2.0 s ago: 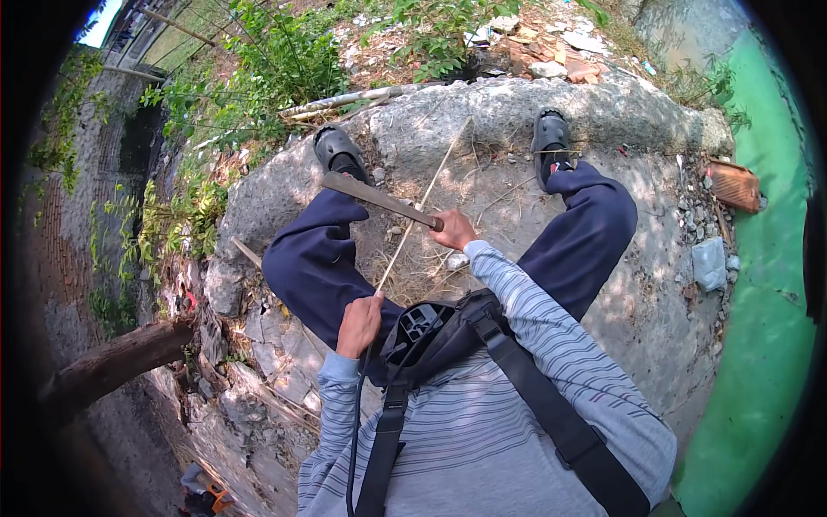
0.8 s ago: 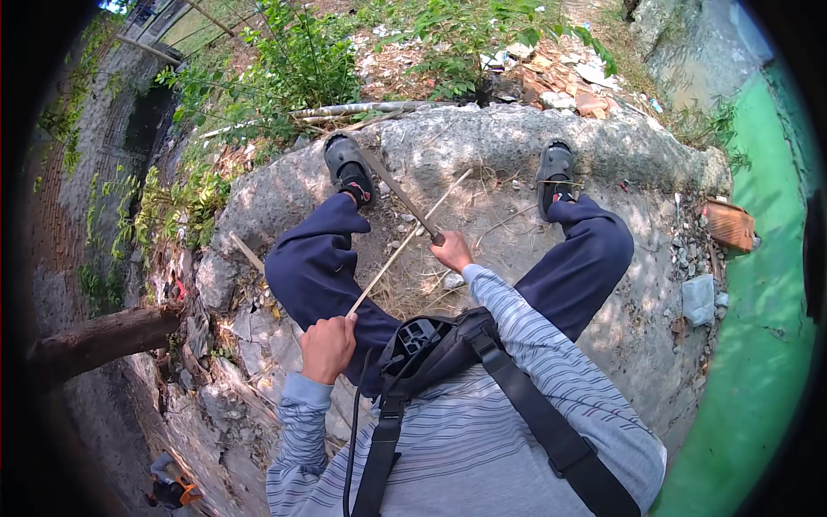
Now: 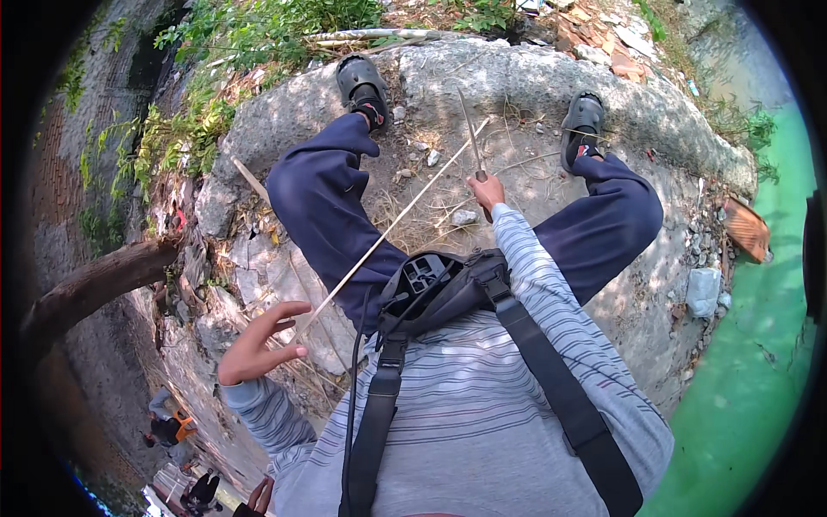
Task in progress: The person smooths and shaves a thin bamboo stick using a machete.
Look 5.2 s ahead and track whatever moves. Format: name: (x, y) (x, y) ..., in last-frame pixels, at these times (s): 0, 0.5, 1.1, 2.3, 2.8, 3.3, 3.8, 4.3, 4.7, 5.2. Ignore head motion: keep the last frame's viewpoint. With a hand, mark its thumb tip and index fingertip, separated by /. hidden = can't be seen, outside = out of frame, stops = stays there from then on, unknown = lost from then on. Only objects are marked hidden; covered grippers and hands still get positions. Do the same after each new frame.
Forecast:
thin bamboo stick: (390, 229) (385, 242) (378, 193) (383, 162) (380, 163) (379, 162) (382, 157) (380, 85) (380, 86) (379, 122)
machete: (474, 149) (459, 142) (471, 119) (443, 118) (447, 124) (464, 129) (485, 143) (492, 152) (481, 139) (491, 133)
left hand: (302, 347)/(298, 303) (328, 336)/(302, 312) (215, 286)/(296, 259) (186, 236)/(248, 234) (192, 246)/(253, 238) (191, 239)/(247, 235) (187, 197)/(246, 199) (179, 67)/(248, 79) (178, 65)/(247, 81) (185, 113)/(250, 115)
right hand: (468, 179)/(475, 185) (461, 181)/(471, 187) (465, 163)/(469, 167) (452, 169)/(456, 173) (457, 172)/(462, 174) (464, 177)/(467, 181) (475, 178)/(477, 184) (480, 185)/(480, 187) (474, 179)/(476, 184) (476, 171)/(476, 176)

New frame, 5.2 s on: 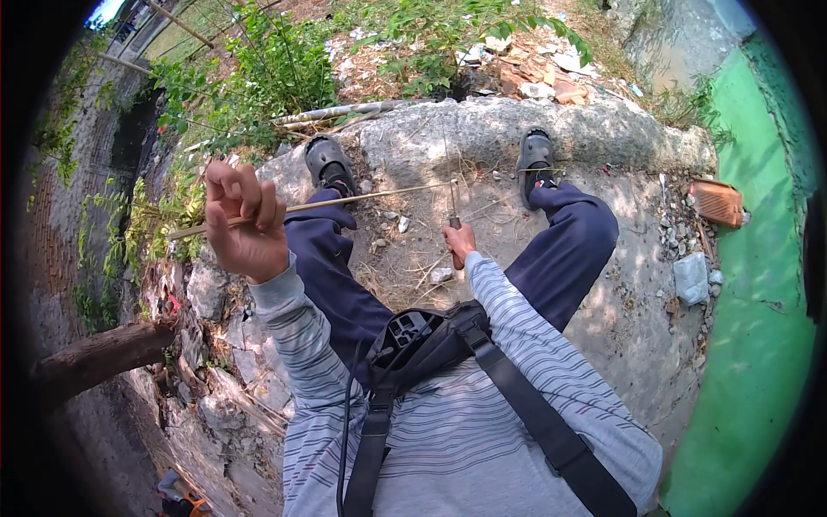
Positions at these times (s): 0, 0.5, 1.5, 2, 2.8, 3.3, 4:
thin bamboo stick: (336, 202) (329, 212) (335, 216) (335, 214) (307, 228) (300, 262) (319, 255)
machete: (451, 190) (398, 172) (443, 196) (446, 193) (405, 164) (434, 183) (440, 191)
left hand: (185, 204)/(236, 205) (199, 223)/(252, 233) (189, 251)/(241, 252) (240, 218)/(244, 197) (219, 243)/(266, 250) (245, 294)/(284, 306) (249, 319)/(275, 327)
right hand: (443, 228)/(444, 233) (408, 233)/(410, 237) (441, 235)/(443, 238) (442, 234)/(443, 237) (410, 228)/(412, 231) (435, 229)/(438, 231) (445, 233)/(447, 233)

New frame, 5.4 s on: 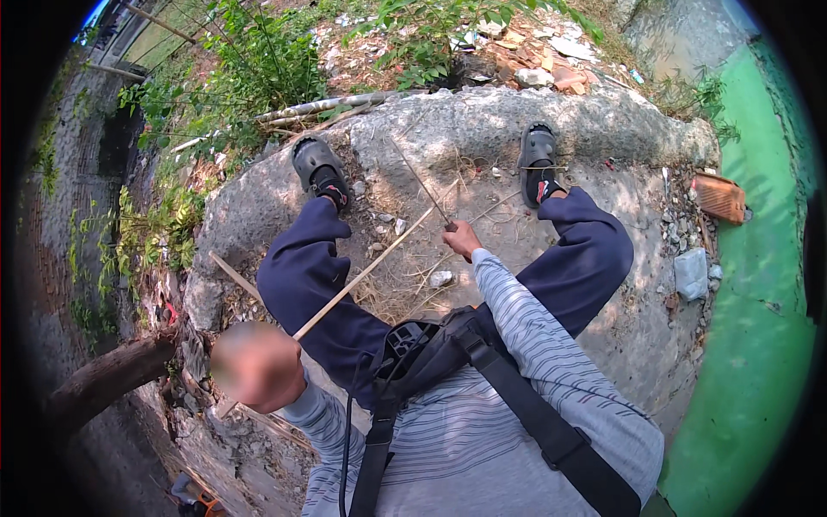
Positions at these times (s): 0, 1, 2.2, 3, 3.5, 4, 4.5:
thin bamboo stick: (353, 283) (329, 272) (325, 274) (307, 279) (277, 266) (282, 267) (286, 267)
machete: (425, 189) (422, 179) (424, 190) (445, 199) (418, 175) (426, 180) (427, 177)
left hand: (251, 382)/(259, 379) (224, 362)/(245, 367) (224, 362)/(245, 367) (199, 371)/(222, 374) (177, 381)/(203, 378) (185, 385)/(209, 384) (186, 384)/(210, 386)
right hand: (439, 236)/(444, 239) (441, 224)/(445, 228) (449, 231)/(453, 231) (456, 238)/(462, 238) (430, 207)/(435, 225) (438, 205)/(445, 224) (444, 207)/(448, 225)

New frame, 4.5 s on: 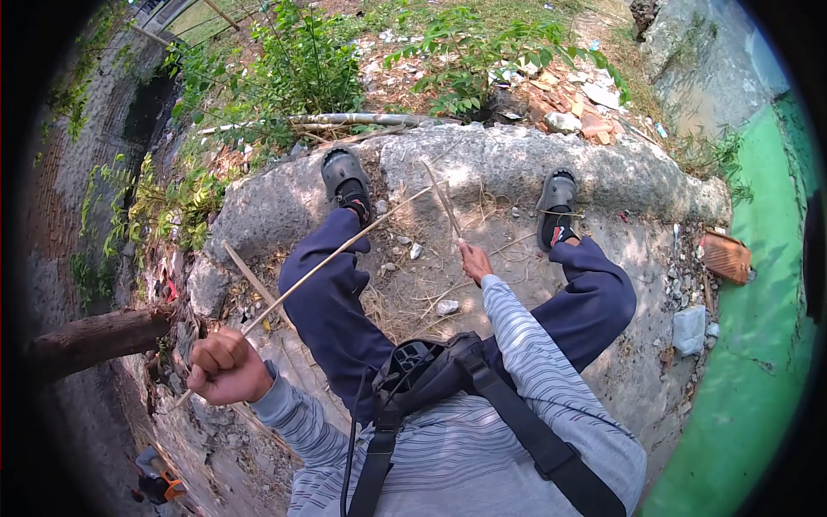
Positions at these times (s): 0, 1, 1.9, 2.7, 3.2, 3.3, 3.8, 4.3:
thin bamboo stick: (310, 274) (317, 293) (305, 289) (313, 288) (322, 299) (319, 301) (330, 304) (323, 296)
machete: (447, 208) (396, 208) (388, 209) (395, 204) (454, 213) (454, 210) (398, 204) (408, 201)
left hand: (192, 367)/(214, 373) (192, 378)/(239, 380) (188, 370)/(235, 381) (199, 397)/(240, 390) (205, 434)/(244, 391) (197, 421)/(244, 391) (199, 409)/(252, 398) (198, 405)/(249, 395)
right hand: (459, 239)/(461, 257) (419, 261)/(429, 259) (421, 258)/(431, 255) (423, 256)/(433, 255) (451, 254)/(458, 256) (452, 253)/(458, 256) (428, 253)/(437, 257) (434, 250)/(443, 254)

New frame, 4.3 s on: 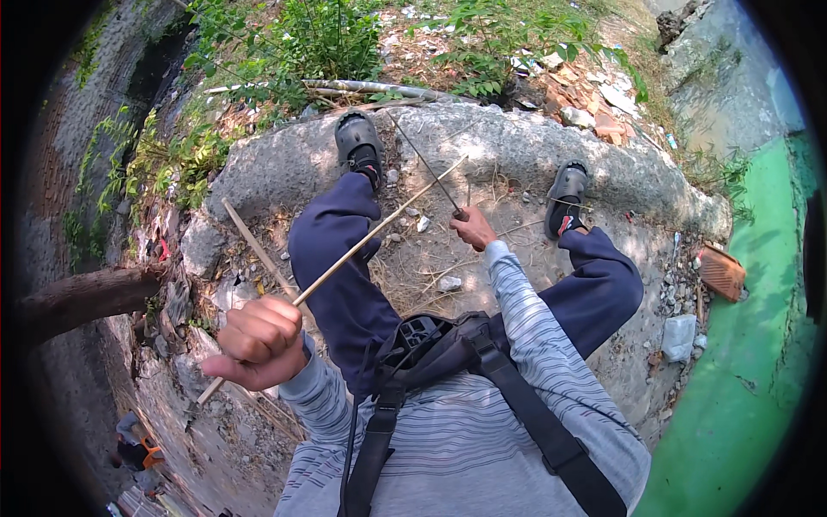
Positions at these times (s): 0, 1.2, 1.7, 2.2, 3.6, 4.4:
thin bamboo stick: (353, 249) (343, 249) (341, 241) (338, 248) (329, 262) (337, 265)
machete: (429, 171) (412, 169) (384, 178) (399, 174) (456, 179) (457, 184)
left hand: (196, 369)/(254, 358) (203, 366)/(257, 356) (218, 353)/(262, 351) (215, 346)/(254, 350) (232, 349)/(260, 354) (242, 359)/(268, 362)
right hand: (449, 223)/(458, 228) (436, 224)/(444, 230) (421, 228)/(430, 231) (430, 225)/(441, 229) (469, 226)/(474, 232) (473, 233)/(477, 237)

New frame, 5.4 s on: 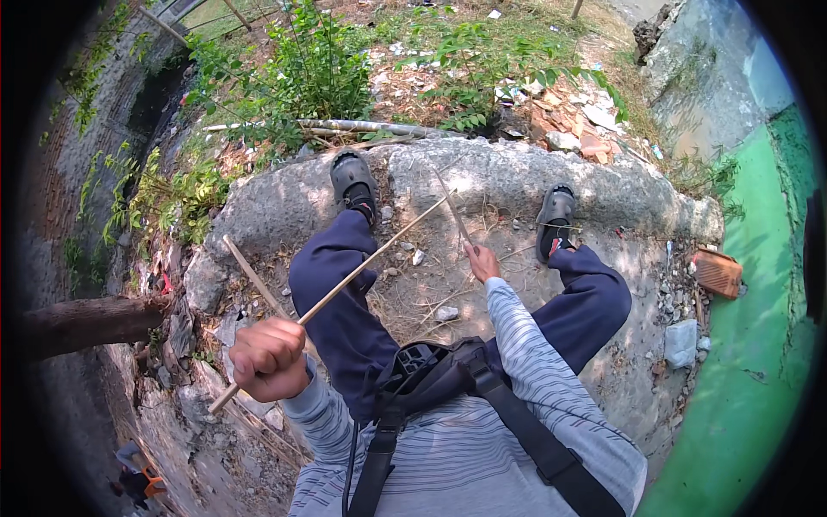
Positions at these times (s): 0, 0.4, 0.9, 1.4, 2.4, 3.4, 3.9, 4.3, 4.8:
thin bamboo stick: (351, 275) (354, 272) (348, 277) (349, 282) (352, 291) (341, 280) (336, 269) (329, 264) (324, 256)
machete: (455, 213) (463, 219) (457, 218) (456, 223) (465, 227) (421, 218) (424, 220) (416, 222) (457, 220)
right hand: (463, 244)/(471, 255) (467, 245)/(471, 255) (466, 243)/(470, 252) (464, 247)/(469, 256) (462, 255)/(471, 260) (437, 259)/(443, 255) (437, 261)/(443, 263) (436, 259)/(442, 259) (456, 256)/(459, 259)

